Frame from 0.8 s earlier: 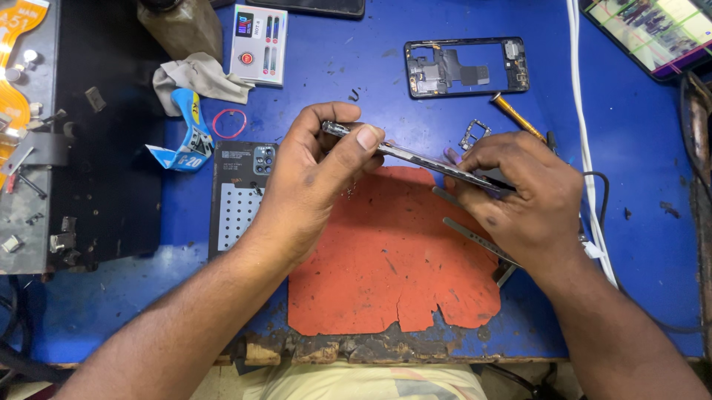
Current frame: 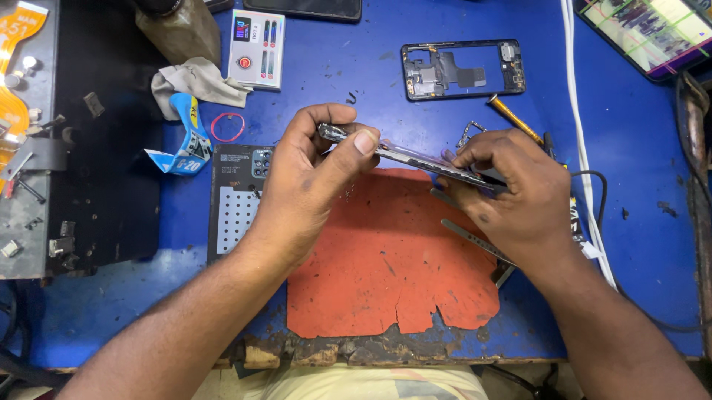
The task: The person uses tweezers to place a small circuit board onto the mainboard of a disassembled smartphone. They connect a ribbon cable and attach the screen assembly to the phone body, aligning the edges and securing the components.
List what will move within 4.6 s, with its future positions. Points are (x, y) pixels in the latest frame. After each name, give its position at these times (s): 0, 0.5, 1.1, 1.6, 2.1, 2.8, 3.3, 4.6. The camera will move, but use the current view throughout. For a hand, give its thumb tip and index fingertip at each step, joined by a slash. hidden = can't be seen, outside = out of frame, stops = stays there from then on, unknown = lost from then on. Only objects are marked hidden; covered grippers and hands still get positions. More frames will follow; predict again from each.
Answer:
opened smartphone body with orange ribbon cable: (414, 161) (416, 160) (415, 160) (418, 159) (432, 179) (428, 195) (422, 179) (415, 172)
left hand: (366, 140)/(354, 115) (369, 140)/(358, 116) (363, 138)/(355, 116) (368, 152)/(358, 108) (373, 191)/(382, 164) (384, 207)/(380, 179) (370, 185)/(374, 163) (372, 180)/(369, 167)
right hand: (446, 178)/(465, 162) (448, 177)/(463, 160) (450, 175)/(467, 159) (442, 178)/(471, 154) (471, 163)/(505, 155) (458, 181)/(503, 160) (466, 195)/(472, 170) (460, 194)/(464, 172)

